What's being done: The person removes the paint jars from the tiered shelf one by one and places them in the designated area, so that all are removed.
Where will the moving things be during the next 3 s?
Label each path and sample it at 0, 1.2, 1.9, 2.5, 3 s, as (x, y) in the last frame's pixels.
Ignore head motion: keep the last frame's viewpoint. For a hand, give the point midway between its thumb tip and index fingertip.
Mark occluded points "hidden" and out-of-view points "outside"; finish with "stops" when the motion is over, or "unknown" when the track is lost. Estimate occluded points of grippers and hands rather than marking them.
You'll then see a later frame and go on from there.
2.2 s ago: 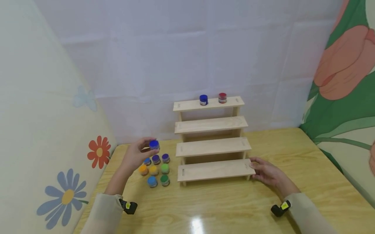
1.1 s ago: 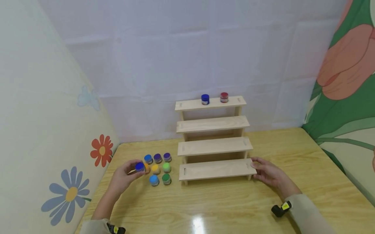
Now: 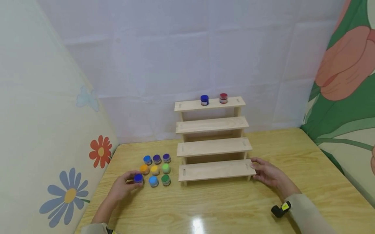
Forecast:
left hand: (131, 176) (136, 155) (159, 120) (172, 108) (185, 100)

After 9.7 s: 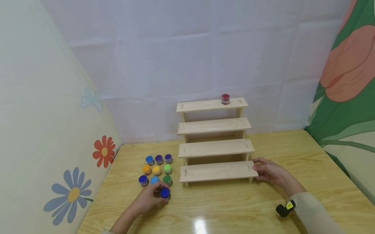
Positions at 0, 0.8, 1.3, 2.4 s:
left hand: (157, 193) (159, 170) (171, 147) (202, 106)

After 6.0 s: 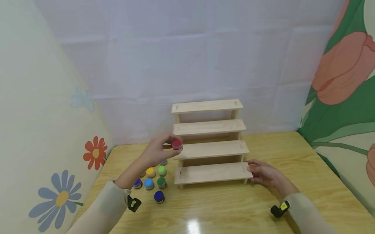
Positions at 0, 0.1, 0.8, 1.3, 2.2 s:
red paint jar: (177, 144) (175, 147) (164, 162) (157, 169) (148, 185)
left hand: (169, 146) (167, 148) (156, 162) (150, 168) (141, 183)

